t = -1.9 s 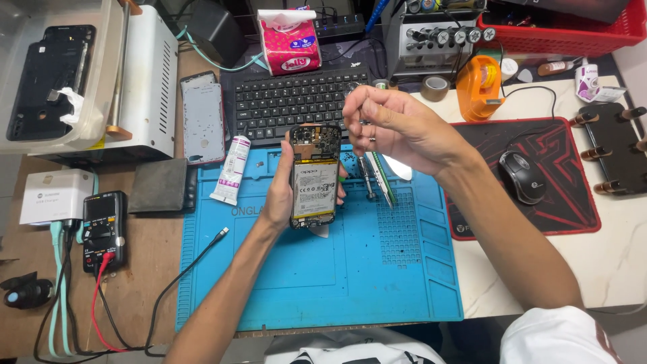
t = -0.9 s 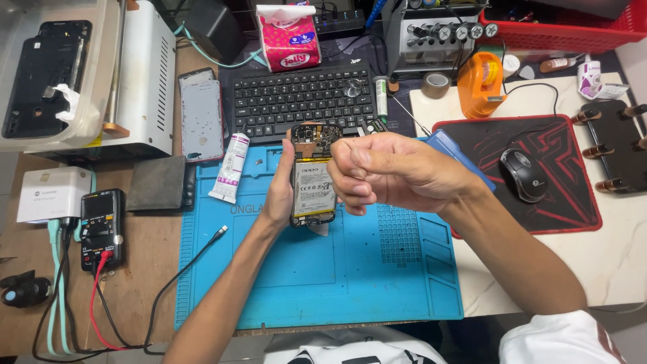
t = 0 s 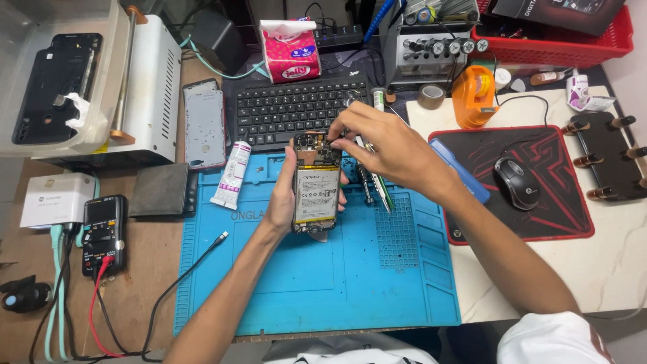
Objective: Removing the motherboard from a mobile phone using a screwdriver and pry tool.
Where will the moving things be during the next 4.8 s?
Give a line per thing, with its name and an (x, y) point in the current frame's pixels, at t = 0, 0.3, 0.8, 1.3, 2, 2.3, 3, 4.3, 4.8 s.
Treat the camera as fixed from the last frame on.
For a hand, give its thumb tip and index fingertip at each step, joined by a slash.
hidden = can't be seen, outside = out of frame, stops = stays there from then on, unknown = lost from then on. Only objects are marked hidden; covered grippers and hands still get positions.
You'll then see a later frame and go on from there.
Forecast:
phone motherboard: (316, 149) (319, 150) (327, 156) (332, 159) (330, 158) (327, 155) (314, 148) (331, 123) (329, 145)
left hand: (287, 153)/(343, 161) (290, 155)/(344, 164) (302, 159)/(345, 158) (305, 160)/(341, 152) (305, 160)/(340, 151) (300, 157)/(343, 155) (283, 150)/(330, 143) (313, 158)/(298, 161) (303, 153)/(295, 152)
right hand: (337, 144)/(332, 137) (337, 147)/(333, 144) (346, 155)/(339, 147) (346, 155)/(342, 147) (349, 155)/(346, 148) (346, 152)/(346, 147) (332, 148)/(325, 138) (344, 126)/(338, 106) (339, 130)/(337, 120)

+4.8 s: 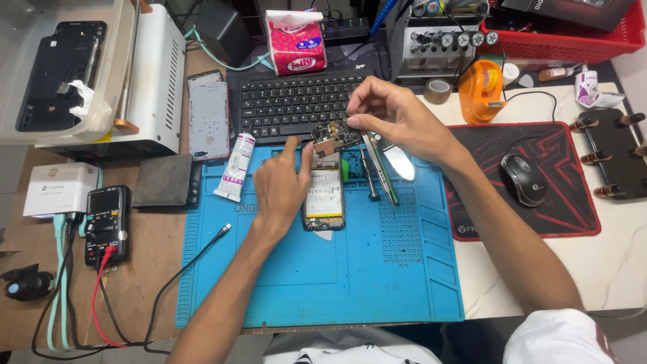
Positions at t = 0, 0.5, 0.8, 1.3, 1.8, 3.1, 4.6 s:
phone motherboard: (336, 136) (326, 136) (318, 123) (315, 124) (317, 126) (321, 132) (171, 102)
left hand: (308, 145)/(300, 144) (321, 150)/(326, 140) (317, 142)/(318, 129) (319, 142)/(320, 128) (326, 146)/(324, 129) (326, 148)/(325, 132) (168, 116)/(182, 113)
right hand: (346, 121)/(344, 110) (341, 125)/(337, 119) (336, 124)/(332, 120) (333, 125)/(327, 123) (331, 127)/(325, 121) (331, 130)/(335, 126) (221, 102)/(211, 90)

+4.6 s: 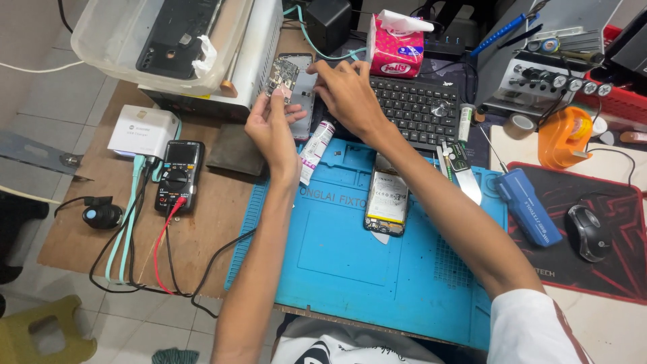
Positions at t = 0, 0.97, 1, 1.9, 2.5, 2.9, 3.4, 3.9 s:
phone motherboard: (282, 78) (388, 115) (388, 114) (393, 115) (368, 104) (274, 77) (278, 78) (352, 120)
left hand: (276, 90)/(287, 90) (386, 132)/(388, 117) (388, 133)/(389, 117) (394, 134)/(395, 115) (364, 120)/(362, 105) (273, 91)/(275, 80) (281, 87)/(279, 79) (343, 109)/(345, 95)
right hand: (316, 87)/(312, 74) (396, 123)/(392, 119) (396, 123)/(392, 119) (390, 124)/(393, 119) (376, 117)/(383, 111) (328, 95)/(322, 93) (313, 85)/(306, 68) (360, 107)/(356, 103)

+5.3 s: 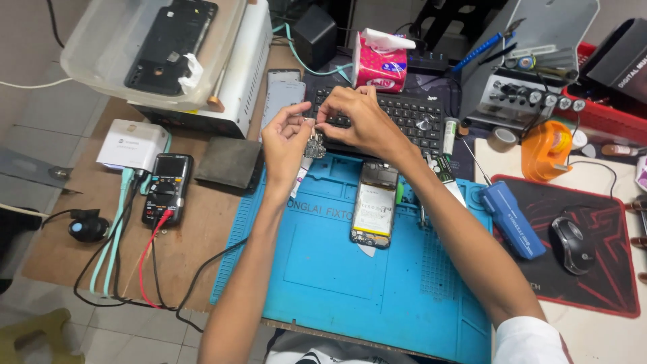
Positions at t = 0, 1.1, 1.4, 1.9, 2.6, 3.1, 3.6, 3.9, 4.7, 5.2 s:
phone motherboard: (313, 143) (299, 132) (337, 137) (366, 139) (391, 155) (382, 158) (309, 93) (292, 88) (290, 85) (309, 91)
gray phone panel with red edge: (284, 104) (284, 104) (284, 104) (284, 104) (284, 104) (284, 104) (284, 117) (285, 111) (286, 109) (300, 116)
left hand: (310, 123)/(308, 103) (290, 119)/(292, 103) (327, 132)/(330, 115) (354, 145)/(357, 130) (378, 158)/(380, 147) (376, 159)/(376, 140) (287, 115)/(266, 92) (302, 131)/(261, 96) (296, 132)/(267, 90) (312, 137)/(283, 93)
right hand: (321, 130)/(325, 123) (315, 93)/(311, 93) (338, 129)/(339, 118) (377, 137)/(372, 123) (408, 158)/(410, 156) (385, 172)/(391, 144) (309, 105)/(312, 82) (291, 98)/(295, 77) (311, 78)/(303, 76) (336, 79)/(327, 76)

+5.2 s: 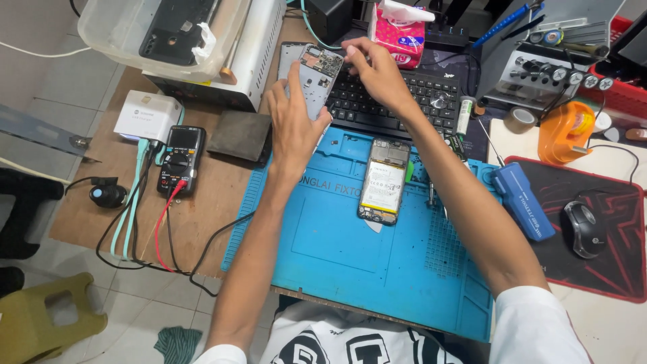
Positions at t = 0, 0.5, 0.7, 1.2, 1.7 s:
phone motherboard: (321, 61) (263, 108) (238, 136) (213, 158) (206, 152)
gray phone panel with red edge: (312, 88) (259, 134) (238, 162) (218, 183) (207, 180)
dark gray square pad: (240, 135) (239, 132) (238, 131) (237, 128) (255, 132)
left hand: (324, 110)/(296, 63) (268, 162)/(229, 117) (247, 193)/(204, 144) (226, 211)/(180, 168) (221, 211)/(170, 166)
right hand: (350, 48)/(341, 46) (305, 84)/(301, 92) (263, 117)/(262, 112) (243, 146)/(253, 116) (250, 118)/(269, 119)

